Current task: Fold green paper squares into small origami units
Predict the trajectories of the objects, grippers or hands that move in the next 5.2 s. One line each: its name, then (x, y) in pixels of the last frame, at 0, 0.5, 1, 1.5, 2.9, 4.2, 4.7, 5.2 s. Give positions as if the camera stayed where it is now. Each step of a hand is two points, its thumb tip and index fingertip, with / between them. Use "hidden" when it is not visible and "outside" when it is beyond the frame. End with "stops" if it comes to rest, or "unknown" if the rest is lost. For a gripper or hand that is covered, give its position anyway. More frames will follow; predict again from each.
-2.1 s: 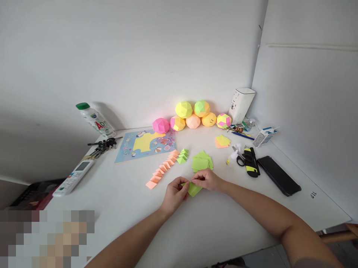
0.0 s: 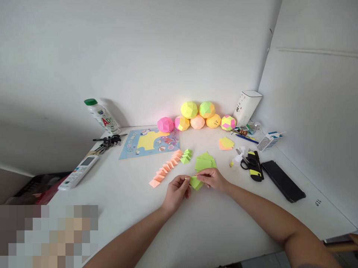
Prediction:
left hand: (190, 178)/(190, 181) (191, 180)/(190, 178) (190, 183)/(186, 181) (192, 186)/(194, 177) (193, 186)/(198, 182) (193, 187)/(196, 190) (193, 184)/(191, 190) (194, 185)/(194, 188)

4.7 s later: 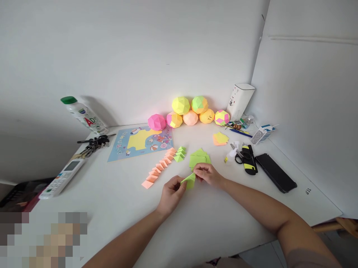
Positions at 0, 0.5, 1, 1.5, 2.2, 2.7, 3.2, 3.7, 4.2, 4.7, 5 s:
left hand: (187, 181)/(185, 187) (188, 182)/(189, 185) (188, 182)/(188, 183) (187, 181)/(187, 186) (187, 182)/(185, 186) (187, 182)/(186, 186) (188, 183)/(186, 188) (183, 176)/(182, 182) (185, 179)/(185, 176) (188, 184)/(190, 178) (188, 184)/(191, 178)
right hand: (195, 172)/(195, 176) (191, 179)/(189, 180) (191, 180)/(188, 179) (191, 180)/(188, 180) (191, 181)/(189, 181) (191, 180)/(191, 183) (192, 181)/(192, 183) (192, 175)/(195, 177) (192, 175)/(194, 177) (193, 177)/(197, 179) (193, 179)/(198, 180)

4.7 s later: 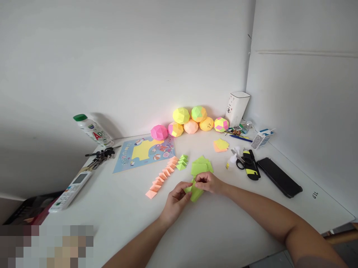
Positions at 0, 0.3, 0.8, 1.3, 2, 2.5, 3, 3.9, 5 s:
green origami paper: (195, 191) (194, 191) (191, 186) (192, 188) (192, 185) (189, 184) (191, 189) (191, 189) (191, 185)
left hand: (191, 192)/(192, 186) (191, 192)/(193, 186) (190, 190)/(190, 185) (190, 189)/(190, 188) (180, 182)/(180, 185) (184, 185)/(182, 183) (187, 187)/(182, 188) (190, 194)/(192, 185) (189, 191)/(191, 183)
right hand: (195, 185)/(200, 186) (195, 186)/(200, 187) (194, 187)/(191, 179) (192, 187)/(191, 186) (195, 182)/(193, 181) (194, 183)/(191, 179) (194, 189)/(199, 188) (195, 190)/(198, 189) (194, 185)/(197, 184)

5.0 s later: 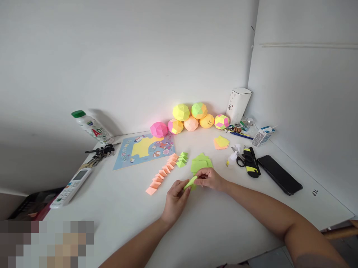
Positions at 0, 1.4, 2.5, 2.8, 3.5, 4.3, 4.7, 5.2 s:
green origami paper: (191, 182) (191, 186) (192, 185) (192, 186) (193, 188) (192, 188) (193, 190) (193, 191)
left hand: (189, 188)/(191, 180) (190, 188)/(194, 186) (191, 188)/(194, 188) (191, 188)/(194, 188) (190, 187)/(192, 188) (186, 184)/(186, 188) (187, 186)/(187, 190) (189, 188)/(189, 192)

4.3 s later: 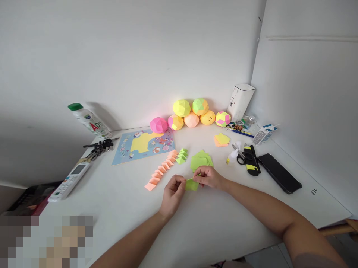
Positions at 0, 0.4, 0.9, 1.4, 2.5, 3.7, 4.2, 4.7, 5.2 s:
left hand: (185, 181)/(185, 185) (187, 183)/(186, 187) (189, 185)/(188, 188) (189, 184)/(189, 187) (190, 184)/(188, 188) (189, 183)/(189, 184) (193, 188)/(188, 187) (190, 185)/(188, 186) (190, 186)/(192, 182)

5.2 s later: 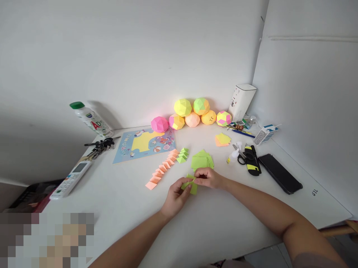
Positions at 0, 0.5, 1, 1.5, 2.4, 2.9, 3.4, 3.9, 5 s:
right hand: (194, 182)/(199, 183) (194, 182)/(196, 183) (194, 182)/(196, 183) (194, 181)/(196, 182) (194, 179)/(193, 176) (194, 180)/(195, 179) (195, 181)/(196, 179) (195, 180)/(195, 180) (193, 180)/(190, 180)

